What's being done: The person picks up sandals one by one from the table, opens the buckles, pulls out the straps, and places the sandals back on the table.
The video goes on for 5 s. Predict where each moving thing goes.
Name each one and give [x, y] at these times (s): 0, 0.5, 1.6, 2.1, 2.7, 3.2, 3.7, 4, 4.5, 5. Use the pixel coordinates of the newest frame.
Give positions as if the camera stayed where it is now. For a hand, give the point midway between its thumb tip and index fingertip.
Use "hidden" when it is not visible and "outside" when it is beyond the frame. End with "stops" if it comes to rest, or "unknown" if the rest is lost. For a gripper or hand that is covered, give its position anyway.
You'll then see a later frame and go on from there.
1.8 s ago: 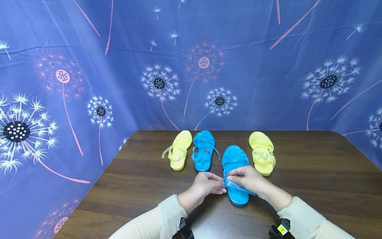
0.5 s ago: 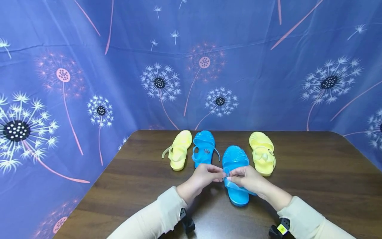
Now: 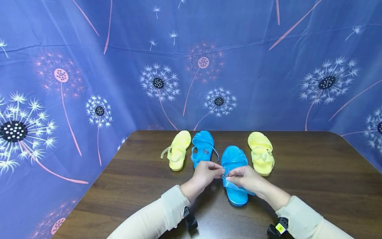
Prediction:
right hand: [231, 182] [230, 182] [231, 177] [232, 176] [234, 178] [235, 179] [238, 178] stops

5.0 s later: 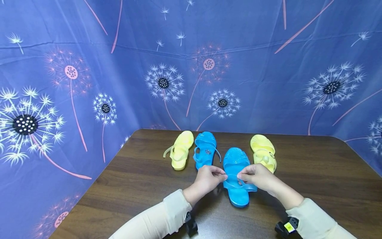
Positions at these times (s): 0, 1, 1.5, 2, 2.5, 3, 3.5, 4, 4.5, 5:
right hand: [242, 179] [232, 178] [232, 178] [233, 178] [234, 178] [234, 178] [235, 179] [237, 180] stops

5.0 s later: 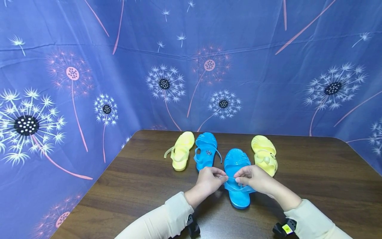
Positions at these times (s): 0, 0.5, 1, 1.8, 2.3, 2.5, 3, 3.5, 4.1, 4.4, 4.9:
right hand: [240, 181] [240, 181] [241, 181] [243, 180] [244, 178] [244, 178] [244, 176] [242, 160] [233, 169] [236, 170] [240, 170]

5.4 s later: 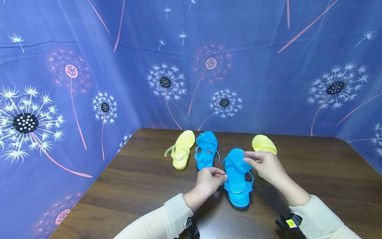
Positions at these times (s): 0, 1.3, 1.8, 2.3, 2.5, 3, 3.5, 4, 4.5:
blue sandal: [238, 178] [238, 178] [238, 178] [238, 175] [238, 174] [237, 172] [237, 169] [237, 167] [237, 165]
left hand: [230, 177] [236, 182] [237, 187] [238, 185] [238, 184] [237, 181] [236, 177] [236, 176] [236, 173]
right hand: [248, 157] [253, 182] [250, 188] [249, 186] [249, 185] [249, 181] [247, 177] [247, 175] [247, 174]

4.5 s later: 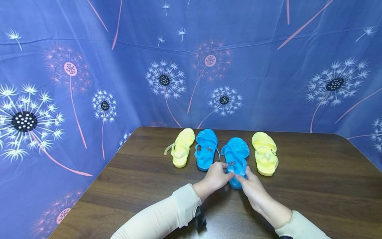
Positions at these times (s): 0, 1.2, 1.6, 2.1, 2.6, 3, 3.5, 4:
blue sandal: [236, 163] [236, 158] [235, 156] [235, 154] stops
left hand: [236, 171] [236, 165] [234, 163] [233, 161] [233, 158] [232, 158] [232, 155] [240, 144]

